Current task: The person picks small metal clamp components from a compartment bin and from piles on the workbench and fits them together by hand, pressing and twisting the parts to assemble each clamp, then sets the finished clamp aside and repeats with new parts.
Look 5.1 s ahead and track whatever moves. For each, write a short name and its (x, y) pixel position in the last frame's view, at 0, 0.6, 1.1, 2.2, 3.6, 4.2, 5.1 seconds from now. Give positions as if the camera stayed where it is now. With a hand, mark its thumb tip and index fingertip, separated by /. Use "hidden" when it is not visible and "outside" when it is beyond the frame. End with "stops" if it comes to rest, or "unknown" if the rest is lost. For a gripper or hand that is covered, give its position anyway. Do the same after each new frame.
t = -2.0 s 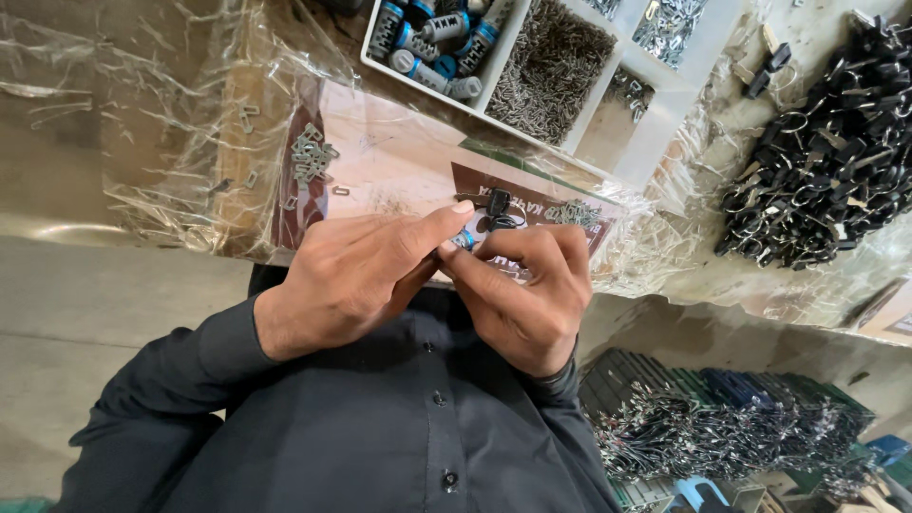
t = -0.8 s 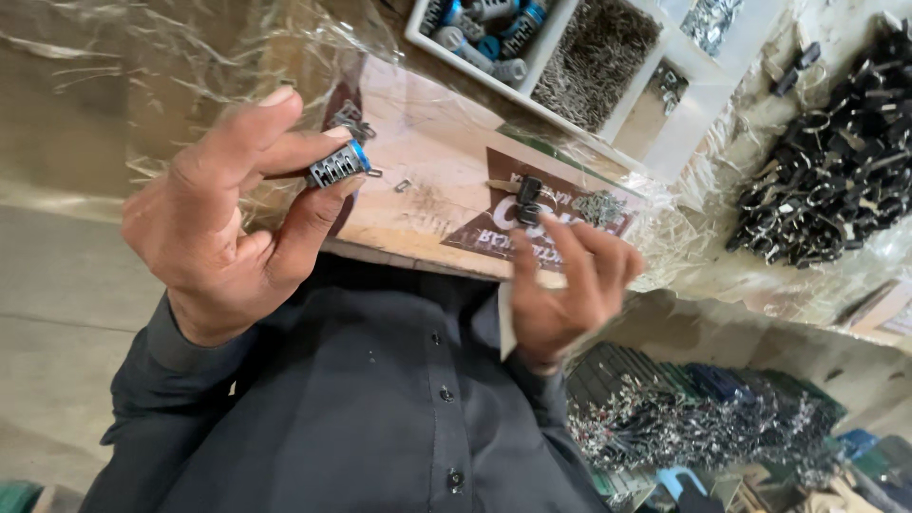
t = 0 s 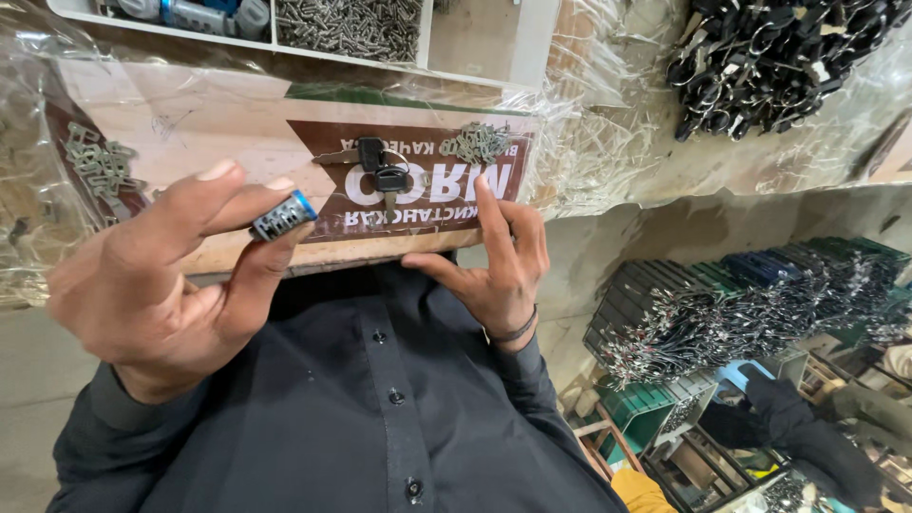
grey lock cylinder with blue cap: (284, 217) (129, 190) (315, 227) (284, 212) hidden hidden hidden
left hand: (278, 234)/(217, 172) (162, 194)/(30, 147) (306, 230)/(279, 198) (268, 220)/(259, 196) (234, 273)/(152, 214) (352, 247)/(364, 226) (371, 236)/(361, 171)
right hand: (409, 254)/(482, 181) (422, 260)/(428, 265) (375, 227)/(396, 226) (378, 173)/(403, 137) outside (433, 229)/(447, 207) (417, 212)/(431, 195)

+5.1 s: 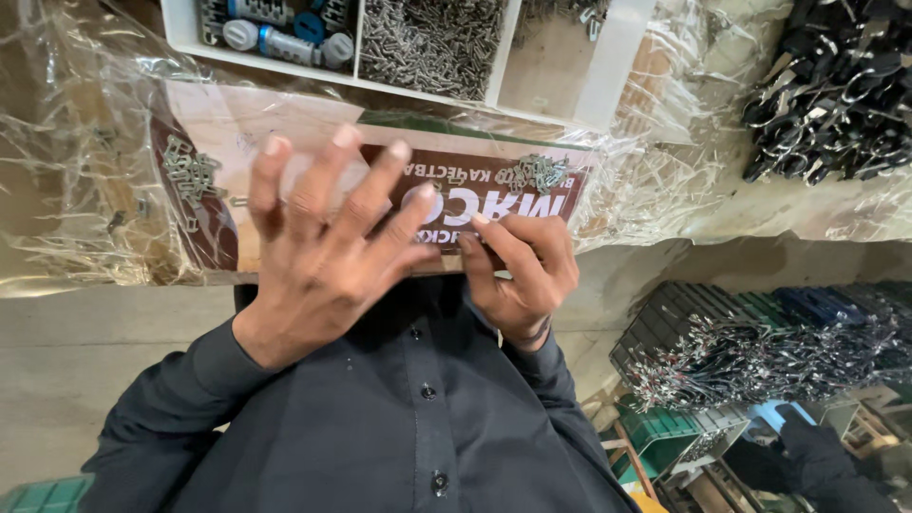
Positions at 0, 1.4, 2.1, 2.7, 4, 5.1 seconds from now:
left hand: (420, 249)/(420, 189) (428, 261)/(429, 169) (382, 321)/(394, 192) (264, 318)/(202, 183) outside (465, 207)/(488, 142)
right hand: (467, 230)/(484, 218) (464, 226)/(481, 221) (467, 227)/(481, 222) (469, 222)/(483, 216) (493, 328)/(479, 284) (488, 191)/(505, 123)

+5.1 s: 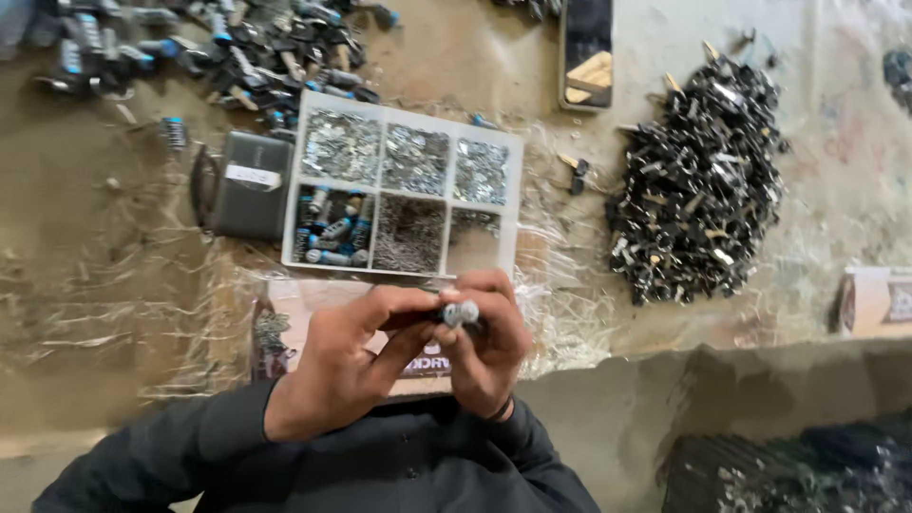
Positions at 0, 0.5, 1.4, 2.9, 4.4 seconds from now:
grey lock cylinder with blue cap: (460, 313) (432, 284) (413, 316) (383, 321) (364, 297)
pair of black-headed keys on a ring: (472, 328) (474, 293) (458, 317) (457, 317) (414, 310)
left hand: (432, 333)/(438, 297) (416, 296)/(430, 267) (402, 330)/(409, 292) (387, 338)/(382, 306) (357, 302)/(366, 277)
right hand: (445, 325)/(451, 290) (442, 304)/(459, 273) (449, 327)/(452, 307) (457, 325)/(462, 304) (448, 320)/(442, 308)

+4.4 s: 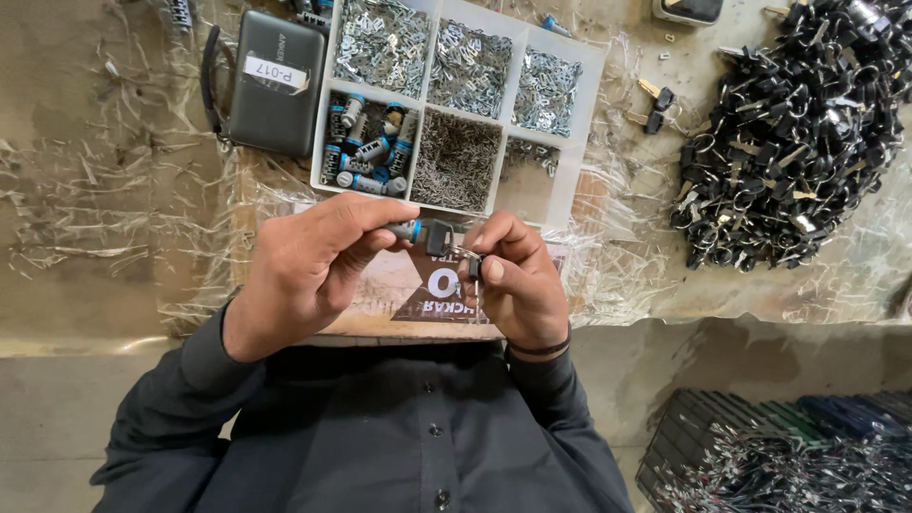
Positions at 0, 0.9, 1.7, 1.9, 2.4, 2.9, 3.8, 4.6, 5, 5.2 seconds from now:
grey lock cylinder with blue cap: (403, 229) (415, 238) (419, 261) (426, 264) (434, 275) (443, 261) (441, 297) (367, 295) (428, 332) (442, 334)
pair of black-headed keys on a ring: (453, 248) (454, 253) (502, 241) (498, 242) (466, 250) (466, 279) (469, 299) (510, 310) (500, 298) (496, 299)
left hand: (395, 235)/(407, 207) (412, 255)/(416, 223) (422, 274)/(412, 244) (426, 278)/(421, 251) (433, 286)/(421, 255) (429, 277)/(448, 241) (430, 309)/(441, 271) (366, 296)/(363, 279) (423, 335)/(423, 317) (431, 342)/(435, 324)
right hand: (491, 263)/(484, 248) (484, 275)/(493, 264) (499, 258)/(521, 239) (502, 263)/(523, 249) (475, 281)/(498, 255) (471, 256)/(475, 241) (456, 303)/(481, 296) (517, 314)/(525, 307) (504, 295)/(506, 289) (504, 304)/(512, 298)

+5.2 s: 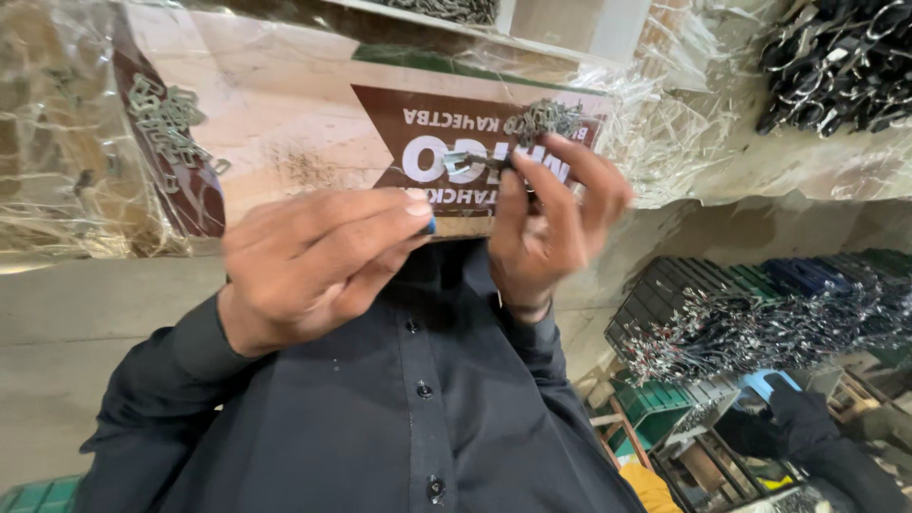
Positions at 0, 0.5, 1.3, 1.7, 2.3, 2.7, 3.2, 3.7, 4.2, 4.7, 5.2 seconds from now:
grey lock cylinder with blue cap: (425, 225) (466, 228) outside outside outside outside outside outside outside outside outside
pair of black-headed keys on a ring: (502, 170) (527, 166) stops
left hand: (409, 236)/(414, 213) (442, 238)/(452, 211) (400, 11)/outside outside outside outside outside outside outside outside outside
right hand: (510, 176)/(524, 168) (465, 250)/(482, 211) outside outside outside outside outside outside outside outside (500, 141)/(540, 98)

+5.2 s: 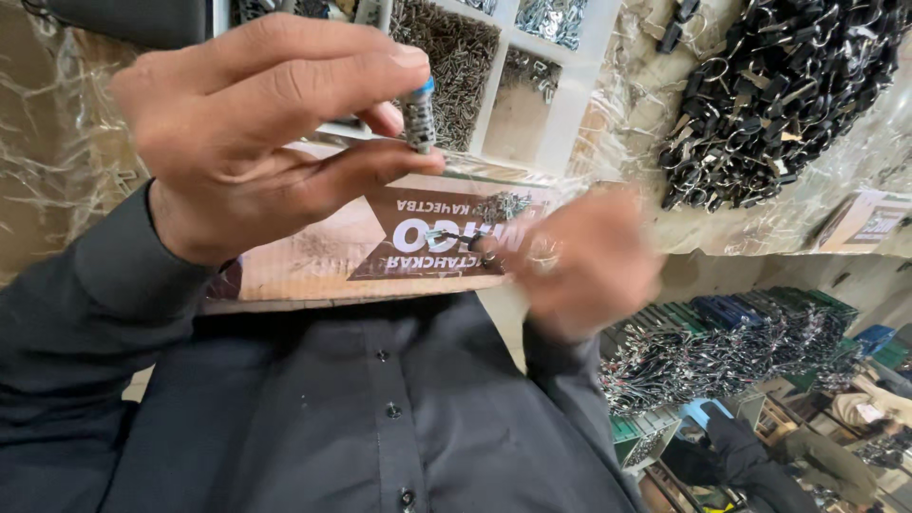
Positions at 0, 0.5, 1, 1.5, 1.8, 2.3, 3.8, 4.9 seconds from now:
grey lock cylinder with blue cap: (419, 115) (404, 87) (331, 32) (336, 70) (412, 310) (448, 320) (75, 234) (91, 183)
left hand: (390, 152)/(406, 80) (413, 125)/(400, 34) (370, 88)/outside (340, 139)/(321, 30) (397, 318)/(403, 288) (444, 340)/(451, 303) (142, 257)/(5, 219) (160, 208)/(32, 161)
right hand: (469, 234)/(498, 209) (441, 275)/(436, 260) (478, 151)/(543, 47) (592, 247)/(604, 223) (565, 332)/(537, 276) (466, 315)/(457, 291) (308, 291)/(290, 261) unknown

